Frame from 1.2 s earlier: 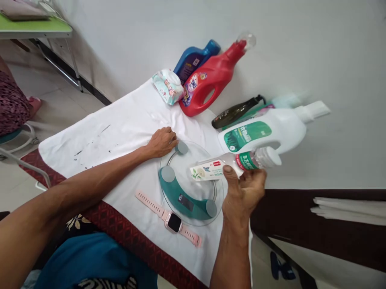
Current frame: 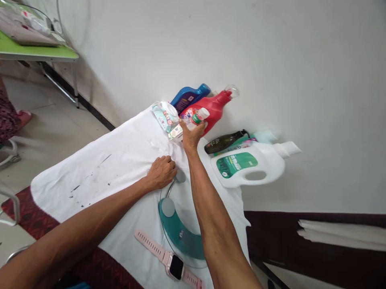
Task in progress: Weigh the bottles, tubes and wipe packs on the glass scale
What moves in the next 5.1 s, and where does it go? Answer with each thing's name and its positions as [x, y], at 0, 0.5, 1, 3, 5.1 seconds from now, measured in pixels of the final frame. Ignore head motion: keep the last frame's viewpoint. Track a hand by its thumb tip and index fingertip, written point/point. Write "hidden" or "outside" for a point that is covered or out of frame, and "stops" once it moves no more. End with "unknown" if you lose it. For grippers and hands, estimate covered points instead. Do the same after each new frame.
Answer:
white jug with green label: [250, 165] [250, 165] [257, 164] [256, 192] [260, 146]
right hand: [183, 116]/[195, 118] [267, 173]/[289, 184] [265, 163]/[261, 175] [240, 229]/[234, 238] [293, 155]/[290, 176]

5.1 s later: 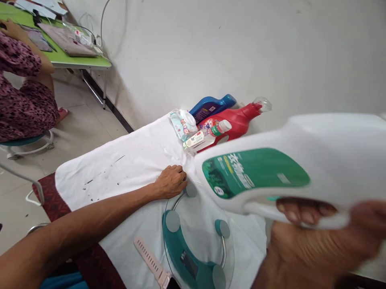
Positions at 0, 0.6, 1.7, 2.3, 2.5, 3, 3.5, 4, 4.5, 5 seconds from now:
white jug with green label: [296, 173] [201, 116] [199, 113] stops
dark olive pump bottle: [252, 161] [252, 161] [250, 160] [266, 209] [262, 235] [255, 241] [260, 239] [260, 239] [260, 239] [255, 218]
right hand: [344, 193]/[339, 220] [220, 114]/[206, 122] [264, 149]/[266, 149] [312, 204]/[283, 198] [291, 230]/[270, 219] [282, 252]/[269, 226] [274, 282]/[252, 263] [270, 277]/[251, 261] outside/[289, 261] [267, 202]/[263, 201]

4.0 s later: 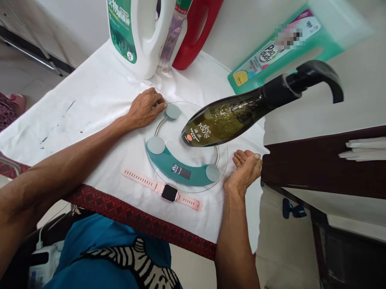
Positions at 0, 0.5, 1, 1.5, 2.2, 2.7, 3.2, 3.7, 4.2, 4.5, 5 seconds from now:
dark olive pump bottle: [244, 114] [244, 114] [233, 92] [176, 46] stops
translucent green Paodudu detergent jug: [293, 47] [293, 47] [293, 47] [293, 47] [293, 47] [318, 51] [372, 60] [294, 96] [283, 92] stops
right hand: [261, 154]/[245, 151] [285, 141]/[278, 126] [240, 48]/[241, 61] [173, 6]/[183, 12] [295, 50]/[319, 53] unknown

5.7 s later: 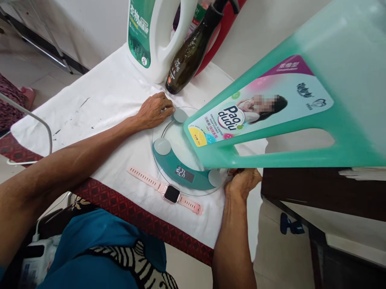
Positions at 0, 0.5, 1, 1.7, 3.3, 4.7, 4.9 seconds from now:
dark olive pump bottle: [192, 51] [192, 51] [192, 51] [192, 51] [187, 61] [248, 125] [248, 125]
translucent green Paodudu detergent jug: [289, 104] [289, 104] [289, 104] [306, 42] outside stops
left hand: [172, 109]/[171, 113] [172, 109]/[171, 114] [173, 114]/[170, 114] [161, 117]/[165, 117] [172, 121]/[167, 118] stops

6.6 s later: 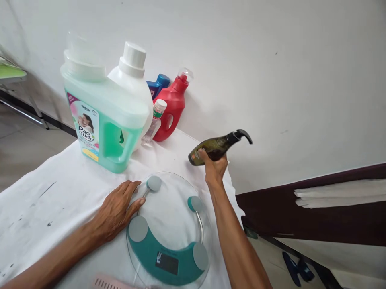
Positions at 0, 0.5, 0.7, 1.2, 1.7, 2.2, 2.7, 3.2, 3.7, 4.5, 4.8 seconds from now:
small clear plastic tea bottle: [154, 123] [154, 123] [154, 123] [154, 123] [172, 124] [194, 201] [200, 195] [200, 195] [200, 195] [195, 201] [235, 185]
dark olive pump bottle: [214, 149] [207, 131] stops
right hand: [200, 151]/[210, 149] [195, 131]/[206, 131] [193, 132]/[207, 133] [157, 113]/[167, 111] [172, 108]/[181, 114] [204, 201]/[211, 192] [250, 244]/[231, 216] [235, 232]/[220, 224] [223, 227]/[219, 227] [175, 220]/[192, 201] [211, 185]/[220, 179]

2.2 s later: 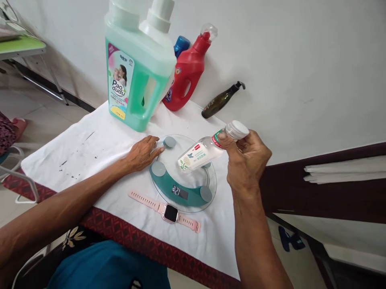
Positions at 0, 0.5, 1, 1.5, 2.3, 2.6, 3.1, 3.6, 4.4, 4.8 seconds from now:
small clear plastic tea bottle: [208, 149] [213, 149] [213, 149] [213, 149] [209, 152] [247, 138] [239, 109] [238, 107] [235, 103] [235, 103]
red OMO detergent jug: [188, 74] [188, 74] [188, 74] [188, 74] [188, 74] [188, 74] [188, 74] [188, 74] [191, 73] [219, 91]
right hand: [221, 131]/[227, 131] [254, 167]/[240, 158] [241, 177]/[227, 176] [230, 175]/[226, 178] [193, 157]/[207, 149] [226, 133]/[234, 132] [228, 109]/[239, 110] unknown

